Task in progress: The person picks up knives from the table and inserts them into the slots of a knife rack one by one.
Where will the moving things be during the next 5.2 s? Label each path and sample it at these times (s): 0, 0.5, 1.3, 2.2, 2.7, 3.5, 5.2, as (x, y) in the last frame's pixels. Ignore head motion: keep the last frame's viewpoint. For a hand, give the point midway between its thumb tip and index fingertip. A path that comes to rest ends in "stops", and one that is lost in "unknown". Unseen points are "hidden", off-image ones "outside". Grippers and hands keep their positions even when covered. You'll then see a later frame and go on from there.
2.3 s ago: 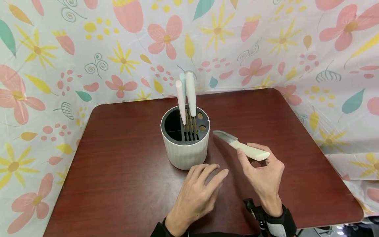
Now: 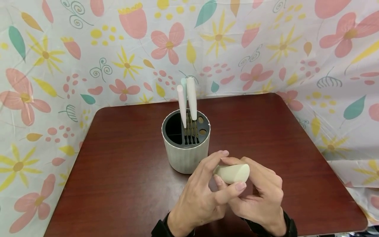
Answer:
knife with pale yellow handle: (226, 174) (224, 176) (221, 172) (209, 159) (200, 156) (187, 159) hidden
left hand: (237, 182) (232, 184) (226, 178) (220, 170) (213, 167) (204, 169) unknown
right hand: (228, 172) (224, 175) (220, 173) (221, 150) (209, 140) (205, 126) (208, 125)

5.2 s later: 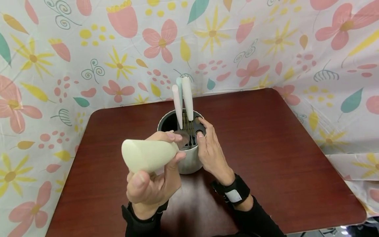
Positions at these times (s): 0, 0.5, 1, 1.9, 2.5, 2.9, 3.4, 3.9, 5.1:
knife with pale yellow handle: hidden (172, 140) (176, 131) (183, 120) (183, 119) (186, 117) (187, 118) (188, 119) (188, 114)

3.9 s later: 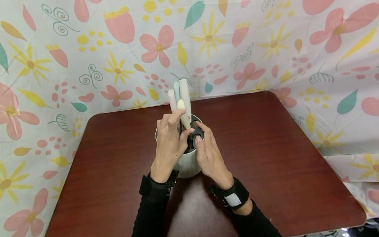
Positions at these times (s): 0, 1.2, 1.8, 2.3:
left hand: (195, 121) (195, 113) (196, 114) unknown

